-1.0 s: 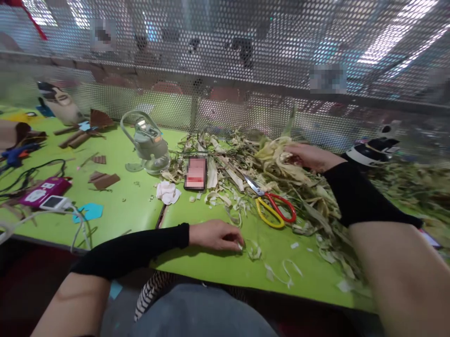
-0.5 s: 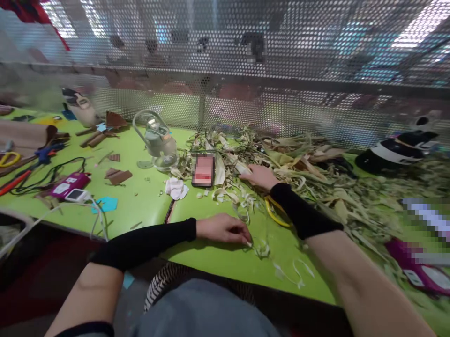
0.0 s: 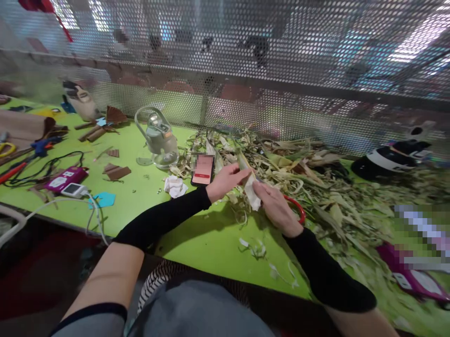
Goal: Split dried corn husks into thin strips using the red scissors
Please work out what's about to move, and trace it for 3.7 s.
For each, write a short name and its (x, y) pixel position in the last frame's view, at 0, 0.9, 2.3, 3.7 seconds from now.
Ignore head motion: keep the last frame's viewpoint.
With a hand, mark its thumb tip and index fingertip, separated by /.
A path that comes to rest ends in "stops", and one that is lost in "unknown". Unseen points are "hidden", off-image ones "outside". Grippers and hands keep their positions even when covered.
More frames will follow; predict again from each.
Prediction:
pale corn husk with long green leaf: (248, 181) (253, 197) (269, 189) (256, 177)
left hand: (252, 169)/(249, 175) (256, 168)/(253, 170) (271, 192)/(252, 197) (249, 182)/(246, 184)
right hand: (252, 180)/(253, 194) (246, 194)/(259, 205) (269, 177)/(267, 186) (254, 190)/(257, 188)

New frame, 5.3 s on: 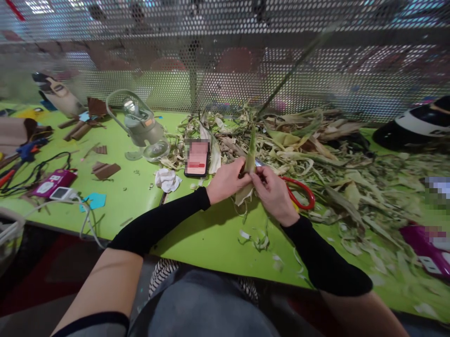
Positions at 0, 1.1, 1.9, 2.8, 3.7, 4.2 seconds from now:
pale corn husk with long green leaf: (250, 163) (242, 158) (252, 170) (243, 161) (268, 178) (261, 176)
left hand: (254, 172)/(247, 171) (248, 162)/(239, 164) (251, 178)/(242, 187) (245, 157)/(251, 163) (257, 186)/(251, 197) (255, 183)/(248, 193)

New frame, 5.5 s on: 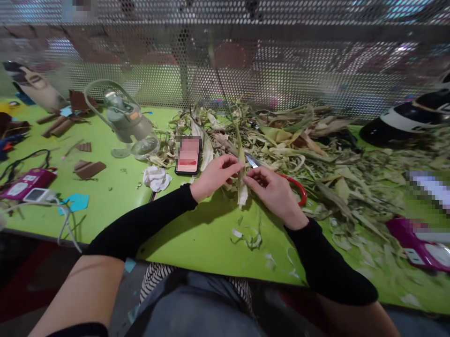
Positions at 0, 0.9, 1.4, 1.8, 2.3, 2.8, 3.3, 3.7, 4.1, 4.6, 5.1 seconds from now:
pale corn husk with long green leaf: (241, 161) (240, 171) (243, 167) (247, 169) (244, 169) (246, 167) (244, 168) (240, 167) (243, 168) (245, 168) (248, 164)
left hand: (244, 164)/(239, 167) (239, 171)/(239, 171) (245, 173)/(238, 175) (240, 178)/(236, 180) (243, 178)/(240, 179) (243, 176)/(237, 178) (245, 175)/(239, 176) (239, 172)/(238, 175) (237, 178)/(236, 183) (244, 174)/(239, 180) (244, 173)/(242, 173)

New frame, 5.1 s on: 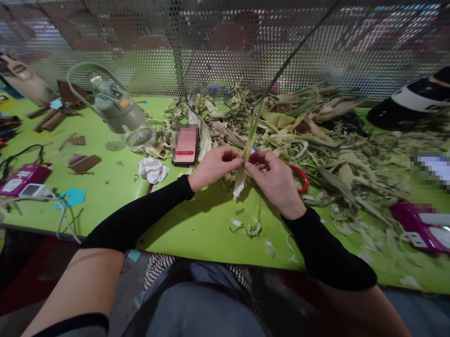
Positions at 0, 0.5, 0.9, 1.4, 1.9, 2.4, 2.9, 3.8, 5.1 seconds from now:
pale corn husk with long green leaf: (247, 152) (246, 154) (246, 158) (246, 157) (242, 155) (238, 158) (233, 146) (245, 157) (234, 148)
left hand: (243, 161)/(241, 162) (240, 163)/(237, 166) (238, 166)/(235, 167) (238, 164)/(236, 166) (237, 162)/(235, 162) (233, 157)/(230, 160) (239, 152)/(232, 154) (250, 165)/(241, 169) (241, 145)/(243, 152)
right hand: (244, 164)/(248, 164) (243, 165)/(246, 169) (243, 168)/(246, 175) (241, 166)/(246, 172) (239, 164)/(245, 169) (244, 164)/(247, 168) (277, 164)/(273, 171) (238, 167)/(248, 166) (233, 168)/(241, 173)

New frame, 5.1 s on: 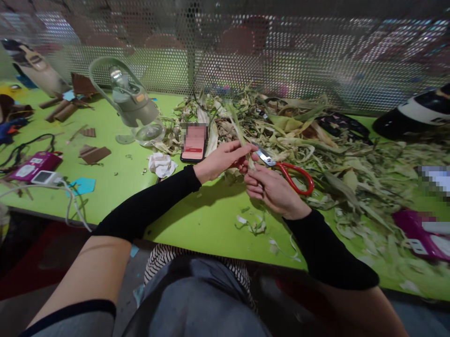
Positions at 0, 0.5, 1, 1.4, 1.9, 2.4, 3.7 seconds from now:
pale corn husk with long green leaf: (245, 148) (237, 147) (237, 146) (241, 145) (244, 145) (249, 160) (257, 173)
left hand: (252, 145)/(253, 151) (240, 136)/(242, 141) (235, 133)/(238, 138) (234, 131)/(240, 134) (235, 131)/(241, 133) (250, 149)/(252, 153) (265, 167)/(253, 178)
right hand: (244, 167)/(250, 173) (249, 162)/(250, 163) (250, 164)/(254, 167) (249, 167)/(250, 171) (256, 163)/(258, 168) (249, 164)/(251, 155) (267, 154)/(260, 163)

